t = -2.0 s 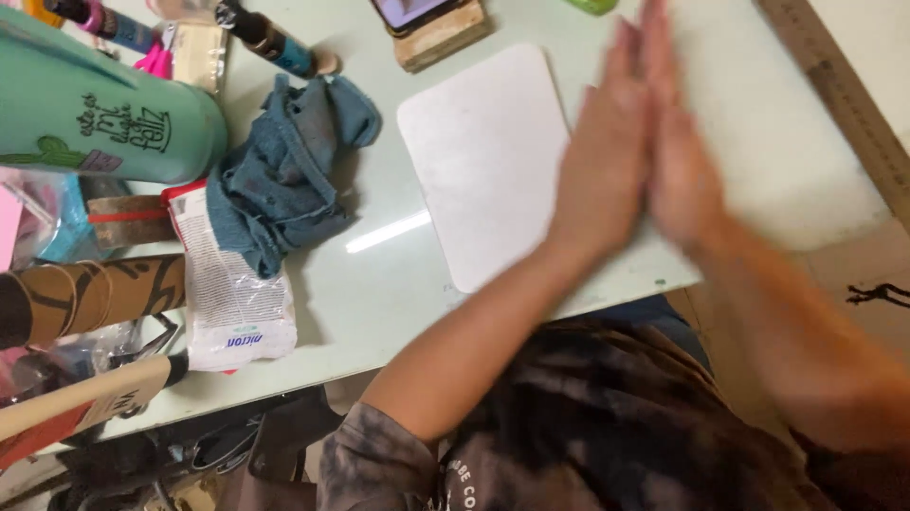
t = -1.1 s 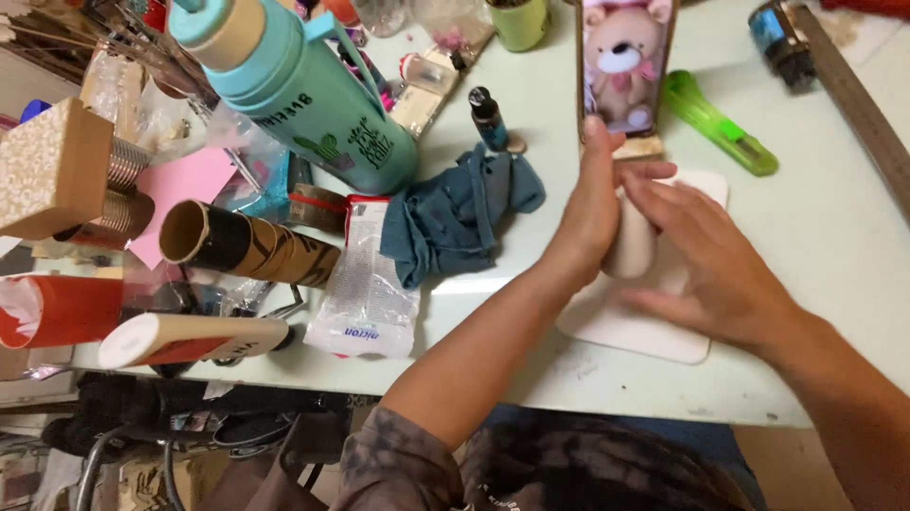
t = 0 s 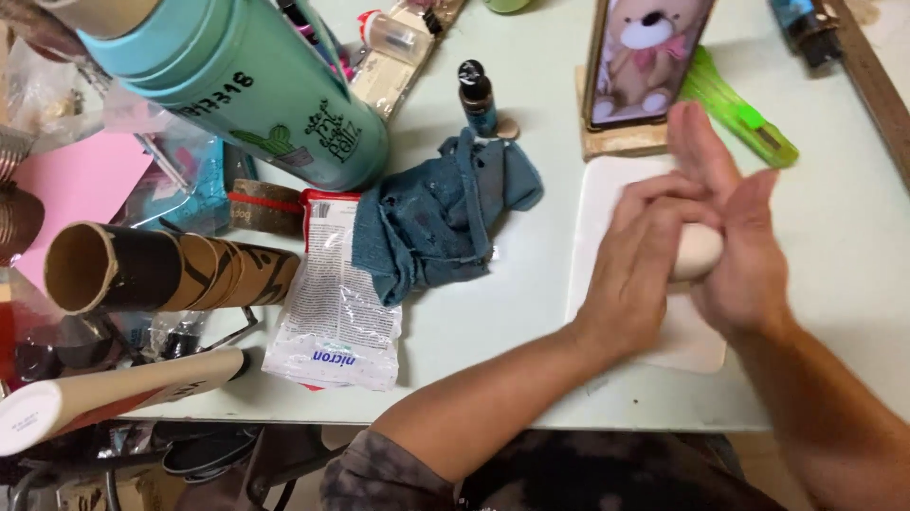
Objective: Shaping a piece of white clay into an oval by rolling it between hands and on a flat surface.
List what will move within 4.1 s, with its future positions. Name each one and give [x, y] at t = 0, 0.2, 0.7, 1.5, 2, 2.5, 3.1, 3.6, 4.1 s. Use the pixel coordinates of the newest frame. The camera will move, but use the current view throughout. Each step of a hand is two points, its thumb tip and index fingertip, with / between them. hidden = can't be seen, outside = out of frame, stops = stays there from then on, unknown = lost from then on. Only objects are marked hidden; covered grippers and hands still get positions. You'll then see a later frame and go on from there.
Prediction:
large lump of white clay: [691, 250] [713, 333] [755, 378] [680, 374] [717, 383] [725, 386] [727, 405] [830, 463] [771, 469]
left hand: [653, 197]/[710, 208] [708, 317]/[682, 211] [854, 321]/[748, 194] [622, 249]/[720, 255] [676, 259]/[787, 355] [678, 278]/[780, 335] [693, 306]/[772, 423] [793, 435]/[836, 396] [631, 361]/[698, 256]
right hand: [783, 180]/[692, 108] [782, 257]/[730, 170] [866, 355]/[768, 228] [757, 367]/[732, 248] [672, 428]/[721, 313] [667, 450]/[756, 333] [714, 471]/[740, 352] outside/[883, 317] [709, 359]/[755, 297]

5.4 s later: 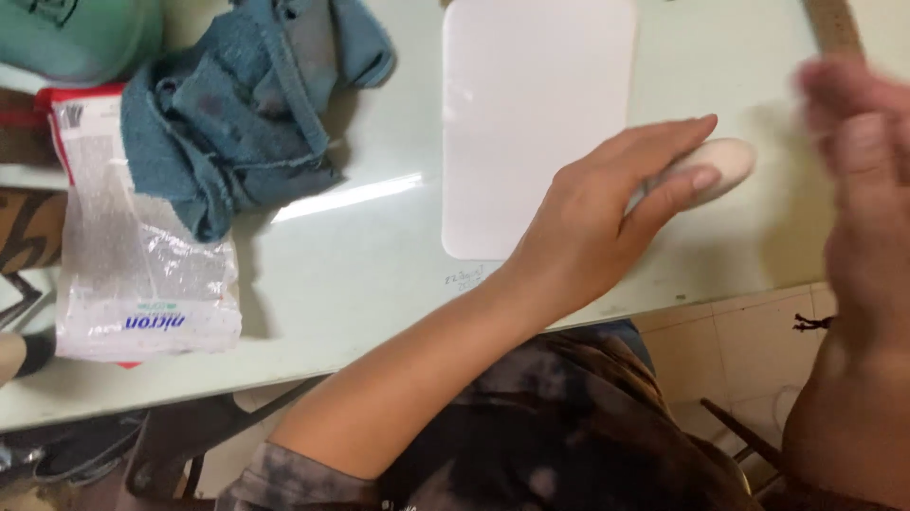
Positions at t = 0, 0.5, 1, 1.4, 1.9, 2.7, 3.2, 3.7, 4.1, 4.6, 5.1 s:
large lump of white clay: [707, 170] [725, 190] [652, 216] [527, 204] [538, 204] [556, 279] hidden hidden hidden [542, 192] [533, 215]
left hand: [700, 181]/[709, 124] [712, 223]/[724, 163] [605, 187]/[617, 158] [492, 286]/[484, 251] [531, 275]/[503, 176] [570, 307]/[555, 131] [499, 267]/[496, 131] [496, 197]/[507, 100] [525, 196]/[538, 108] [470, 93]/[551, 102] [461, 113]/[552, 131]
right hand: [846, 115]/[827, 65] [763, 210]/[733, 147] [603, 266]/[680, 146] [525, 284]/[529, 134] [537, 240]/[549, 154] [684, 168]/[580, 32] [655, 262]/[570, 40] [612, 168]/[558, 38] [646, 100]/[585, 9] [628, 58]/outside [513, 257]/[529, 155]

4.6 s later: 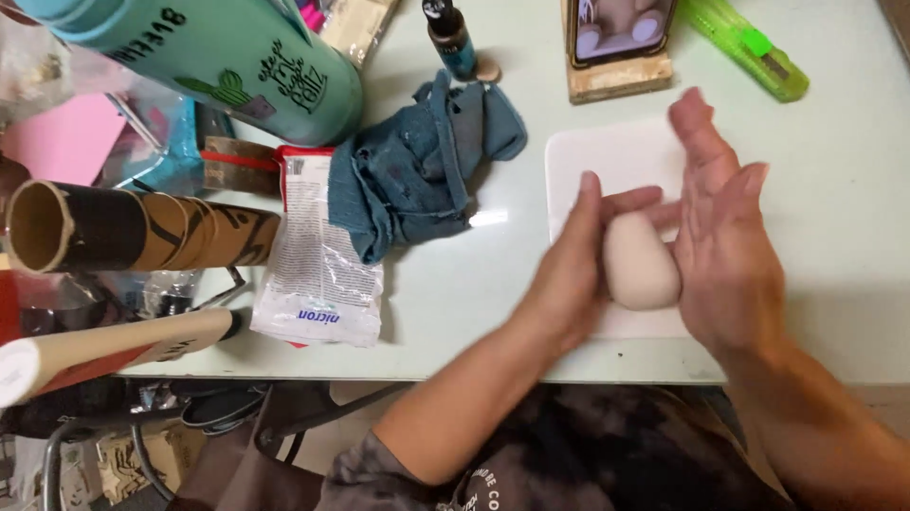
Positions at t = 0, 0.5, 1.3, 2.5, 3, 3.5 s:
large lump of white clay: [640, 261] [629, 278] [621, 251] [558, 228] [564, 227] [597, 189]
left hand: [587, 177]/[654, 184] [578, 193]/[653, 208] [582, 175]/[633, 163] [538, 160]/[579, 184] [549, 161]/[584, 185] [628, 146]/[623, 96]
right hand: [725, 180]/[685, 102] [605, 310]/[632, 231] [603, 303]/[613, 199] unknown

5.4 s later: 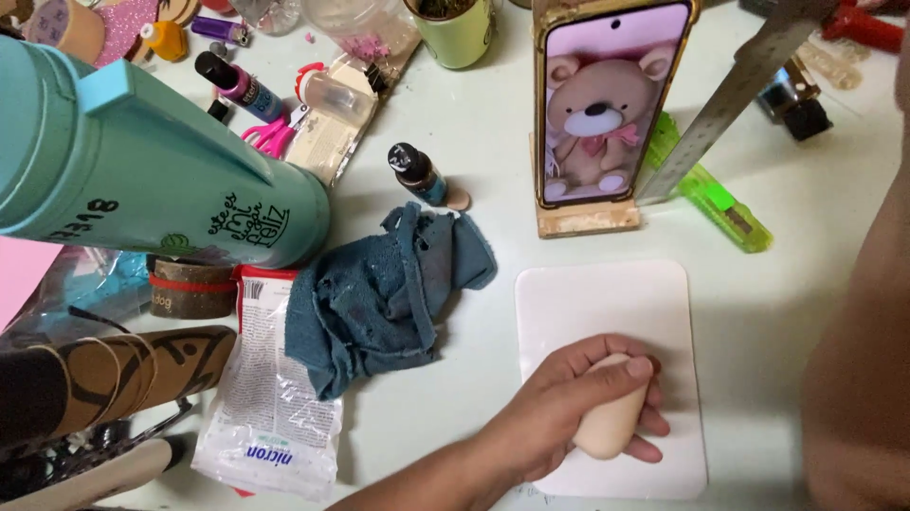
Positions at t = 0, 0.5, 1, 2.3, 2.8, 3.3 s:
large lump of white clay: [610, 409] [624, 400] [633, 408] [525, 145] [518, 140] [516, 139]
long metal ruler: hidden [725, 59] [724, 40] [694, 31] [674, 67] [664, 84]
left hand: [644, 368]/[654, 369] [668, 375]/[673, 363] [681, 387]/[678, 377] [580, 137]/[575, 70] [575, 134]/[569, 69] [572, 130]/[564, 67]

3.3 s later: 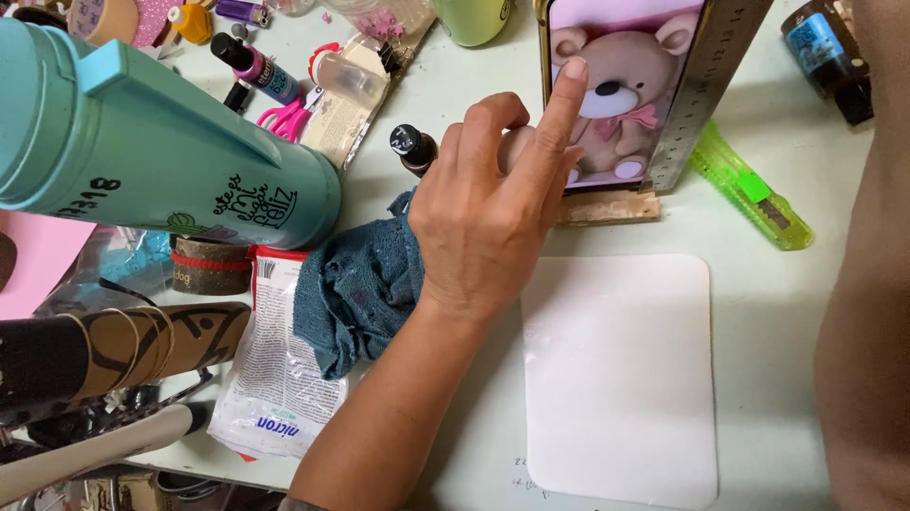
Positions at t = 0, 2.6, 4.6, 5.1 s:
large lump of white clay: [518, 149] hidden [568, 323] [565, 334]
long metal ruler: [711, 71] [743, 52] hidden hidden
left hand: [582, 141]/[574, 69] [586, 217]/[603, 147] [535, 238]/[595, 281] [516, 238]/[596, 288]
right hand: [896, 78]/[895, 107] outside unknown

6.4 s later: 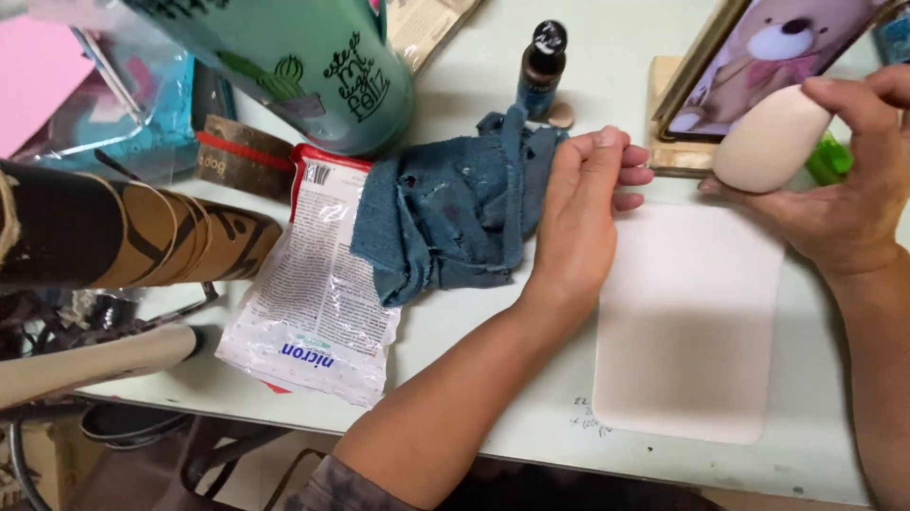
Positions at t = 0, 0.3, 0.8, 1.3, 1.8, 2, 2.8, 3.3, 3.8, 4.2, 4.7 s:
large lump of white clay: [769, 139] [761, 137] [746, 165] [761, 230] [753, 312] [768, 335] [776, 372] [788, 369] [708, 321] [773, 367] [815, 391]
left hand: [607, 136]/[625, 143] [609, 133]/[625, 140] [644, 139]/[673, 148] [751, 231]/[775, 173] [728, 201]/[779, 308] [777, 238]/[786, 325] [891, 372]/[825, 395] [860, 361]/[855, 378] [734, 250]/[733, 279] [743, 282]/[790, 239] [883, 382]/[849, 247]
right hand: [702, 187]/[821, 81] [699, 194]/[808, 79] [681, 239]/[791, 102] outside/[770, 110] outside/[766, 182] [827, 366]/[748, 250] [848, 357]/[785, 324] outside [863, 279]/[902, 259] [696, 455]/[876, 329] [734, 371]/[834, 346]

